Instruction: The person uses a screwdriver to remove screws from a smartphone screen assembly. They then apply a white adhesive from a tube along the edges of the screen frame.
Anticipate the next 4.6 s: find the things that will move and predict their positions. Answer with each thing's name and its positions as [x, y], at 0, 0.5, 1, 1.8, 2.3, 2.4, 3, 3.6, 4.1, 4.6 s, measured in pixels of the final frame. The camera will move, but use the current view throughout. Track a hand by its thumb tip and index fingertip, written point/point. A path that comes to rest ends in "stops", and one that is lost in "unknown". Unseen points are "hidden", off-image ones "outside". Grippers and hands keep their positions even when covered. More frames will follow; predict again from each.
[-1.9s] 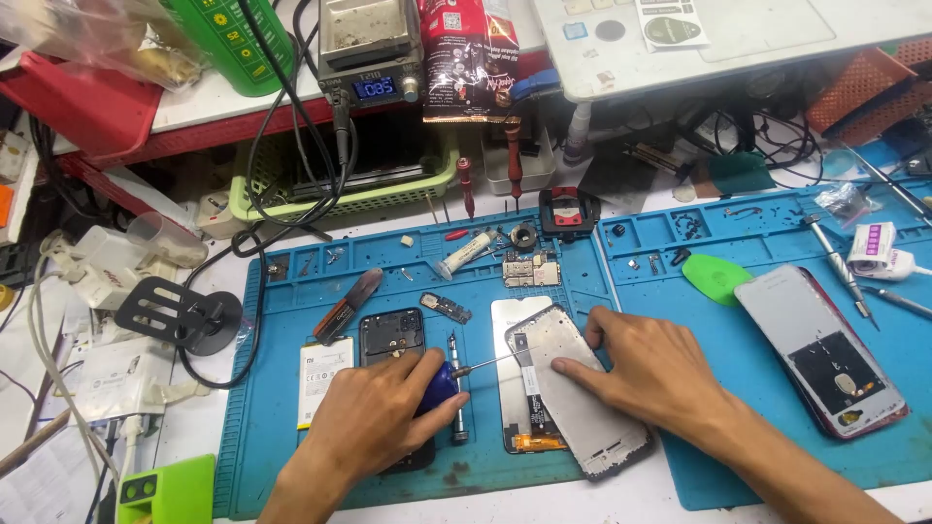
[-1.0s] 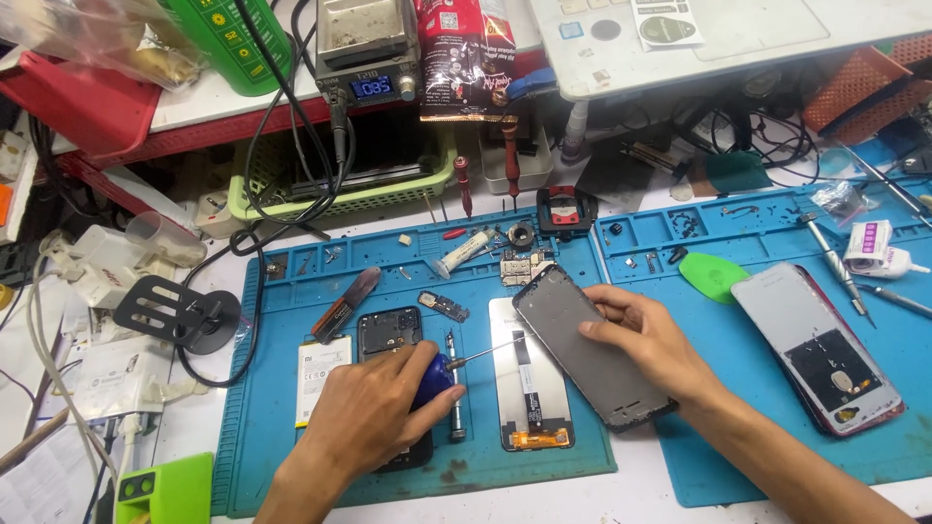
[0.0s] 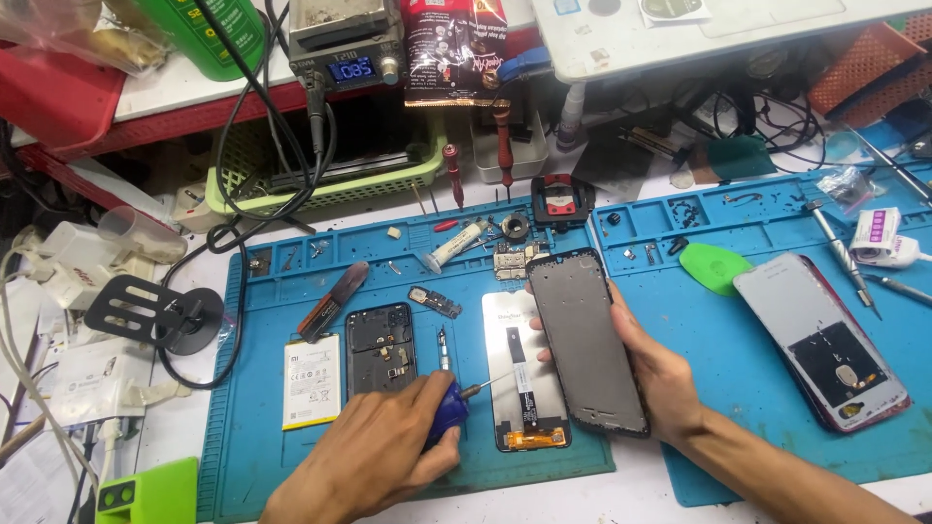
gray phone screen frame: [587, 344] [586, 352] [573, 361] [572, 363] [570, 361] [571, 361] [567, 359] [567, 360] [569, 358] [573, 354]
left hand: [462, 433]/[442, 404] [466, 436]/[448, 408] [465, 435]/[446, 407] [465, 436]/[449, 400] [465, 437]/[449, 407] [462, 438]/[447, 408] [467, 441]/[452, 406] [466, 438]/[449, 404] [466, 427]/[451, 375] [460, 421]/[448, 369]
right hand: [616, 305]/[564, 278] [612, 324]/[568, 289] [589, 348]/[563, 288] [584, 353]/[559, 288] [585, 356]/[555, 287] [585, 356]/[559, 287] [578, 361]/[557, 280] [576, 358]/[553, 279] [581, 338]/[551, 289] [589, 331]/[545, 295]

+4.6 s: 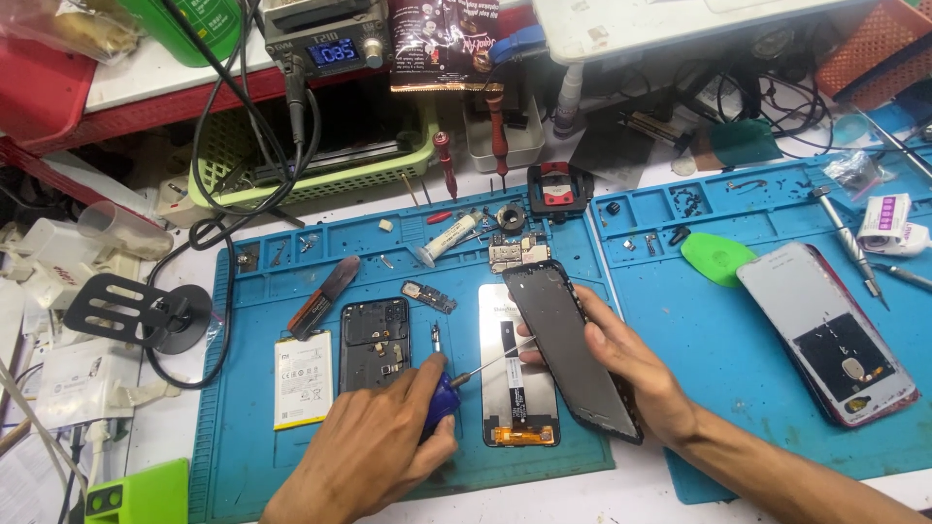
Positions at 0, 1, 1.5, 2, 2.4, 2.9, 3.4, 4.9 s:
gray phone screen frame: [571, 351] [576, 347] [571, 353] [562, 357] stops
left hand: [455, 420]/[443, 366] [450, 416]/[442, 363] [450, 417]/[441, 362] [456, 423]/[442, 366] [458, 426]/[441, 360] [459, 430]/[445, 367] [461, 430]/[446, 366] [455, 418]/[438, 346]
right hand: [587, 328]/[542, 289] [598, 314]/[539, 289] [586, 328]/[538, 295] [568, 341]/[544, 293] [563, 350]/[536, 295] [562, 349]/[535, 295] [565, 347]/[538, 295] [565, 340]/[540, 295]

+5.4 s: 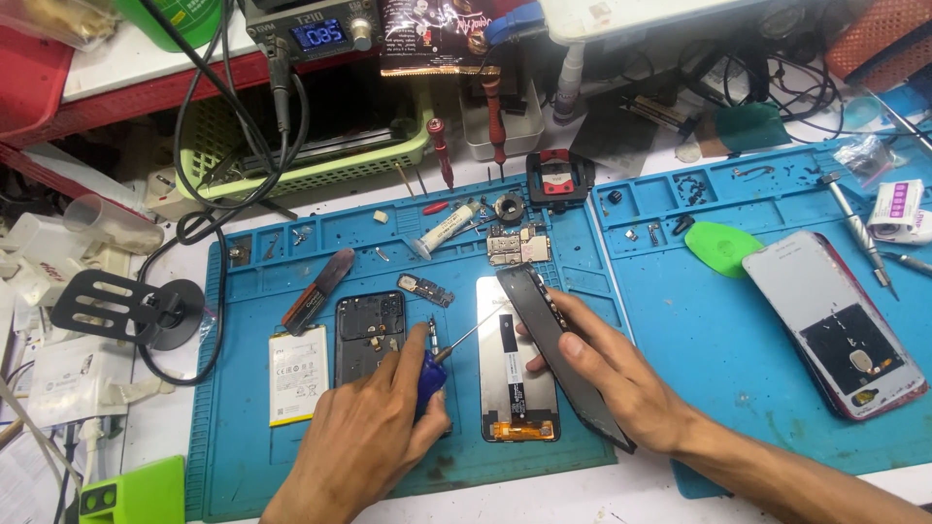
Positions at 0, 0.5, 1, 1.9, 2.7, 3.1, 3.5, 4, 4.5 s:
gray phone screen frame: [559, 357] [561, 356] [584, 342] [591, 358] [591, 368] [582, 376] [582, 377] stops
blue electric screwdriver tool: [431, 378] [424, 371] [422, 369] [424, 375] [429, 378] [437, 383] [438, 382] [447, 392] [434, 380]
left hand: [446, 397]/[427, 328] [441, 389]/[415, 316] [439, 388]/[412, 311] [439, 393]/[415, 310] [444, 394]/[420, 310] [451, 401]/[432, 316] [450, 401]/[432, 315] [460, 411]/[445, 324] [451, 398]/[426, 314]
right hand: [563, 340]/[532, 292] [567, 337]/[540, 290] [603, 292]/[526, 298] [617, 299]/[532, 316] [616, 310]/[528, 325] [604, 327]/[517, 334] stops

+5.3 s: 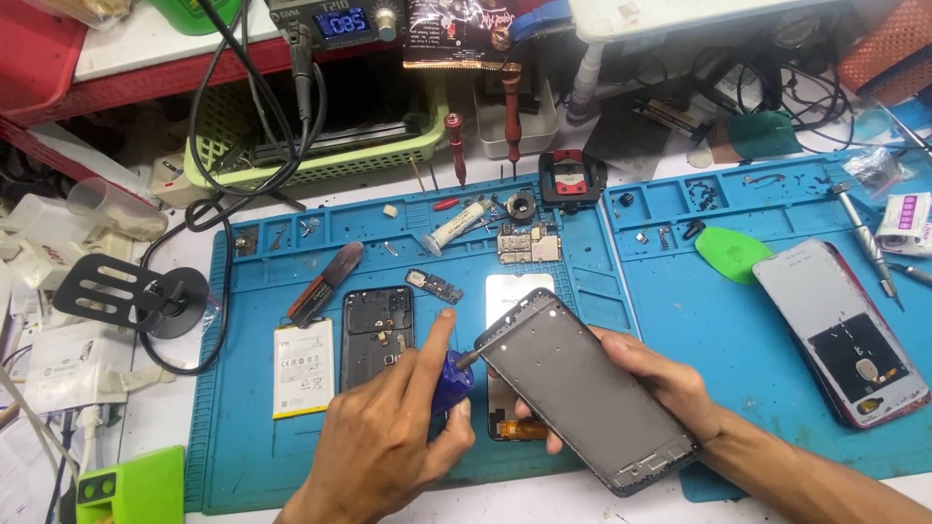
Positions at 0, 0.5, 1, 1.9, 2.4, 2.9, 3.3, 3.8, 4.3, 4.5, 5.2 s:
gray phone screen frame: [587, 392] [587, 388] [587, 384] [594, 373] [608, 348] [609, 347] [611, 338] [600, 344] [595, 350] stops
blue electric screwdriver tool: [451, 384] [449, 380] [448, 379] [419, 363] [431, 375] [441, 382] [452, 397] [459, 413] [458, 410] [455, 404] [455, 403]
left hand: [462, 403]/[448, 316] [463, 399]/[444, 312] [461, 398]/[442, 313] [437, 381]/[410, 303] [447, 396]/[428, 335] [460, 404]/[439, 341] [470, 418]/[453, 356] [472, 433]/[462, 369] [473, 432]/[459, 370] [469, 426]/[455, 362] [468, 424]/[456, 356]
right hand: [608, 342]/[529, 344] [604, 341]/[524, 346] [605, 339]/[528, 340] [624, 334]/[536, 332] [646, 325]/[566, 288] [646, 326]/[569, 288] [648, 309]/[574, 276] [635, 324]/[567, 286] [625, 335]/[562, 294] stops

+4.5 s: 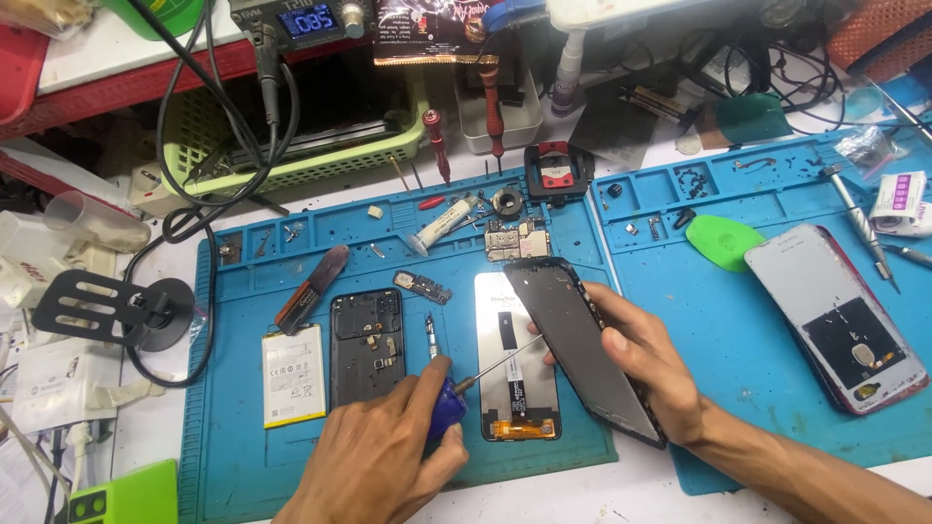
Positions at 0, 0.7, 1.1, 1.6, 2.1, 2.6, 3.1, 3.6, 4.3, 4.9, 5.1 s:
blue electric screwdriver tool: [447, 408] [447, 406] [439, 401] [444, 406] [441, 403] [436, 398] [439, 405] [436, 402] [433, 399] [426, 393] [421, 389]
left hand: [462, 430]/[447, 364] [460, 427]/[447, 358] [450, 418]/[439, 353] [453, 423]/[442, 359] [451, 421]/[439, 354] [448, 417]/[436, 350] [448, 424]/[440, 358] [446, 420]/[437, 353] [445, 419]/[434, 354] [441, 415]/[431, 347] [437, 409]/[425, 340]

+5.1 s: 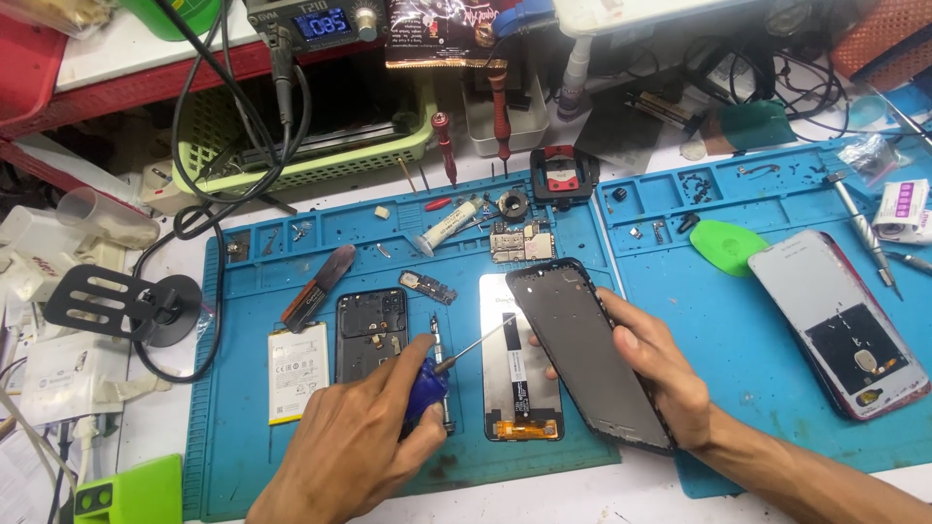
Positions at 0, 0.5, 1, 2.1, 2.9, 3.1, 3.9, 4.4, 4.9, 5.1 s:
gray phone screen frame: [588, 354] [588, 357] [591, 375] [564, 347] [553, 367] [555, 377] [510, 362] [507, 348] [510, 335] [511, 331]
blue electric screwdriver tool: [425, 389] [423, 385] [414, 370] [276, 309] [249, 327] stops
left hand: [440, 409]/[429, 340] [437, 406]/[426, 337] [423, 386]/[414, 326] [298, 290]/[248, 252] [581, 511]/[620, 498] [577, 477]/[582, 374] [477, 343]/[481, 306] [464, 332]/[459, 285] [466, 331]/[465, 291] [465, 336]/[469, 301]
right hand: [620, 334]/[549, 298] [618, 336]/[547, 300] [628, 357]/[549, 317] [588, 311]/[552, 279] [596, 313]/[505, 340] [600, 325]/[520, 322] [527, 351]/[508, 283] [538, 382]/[527, 287] [543, 369]/[535, 278] [546, 362]/[539, 276]

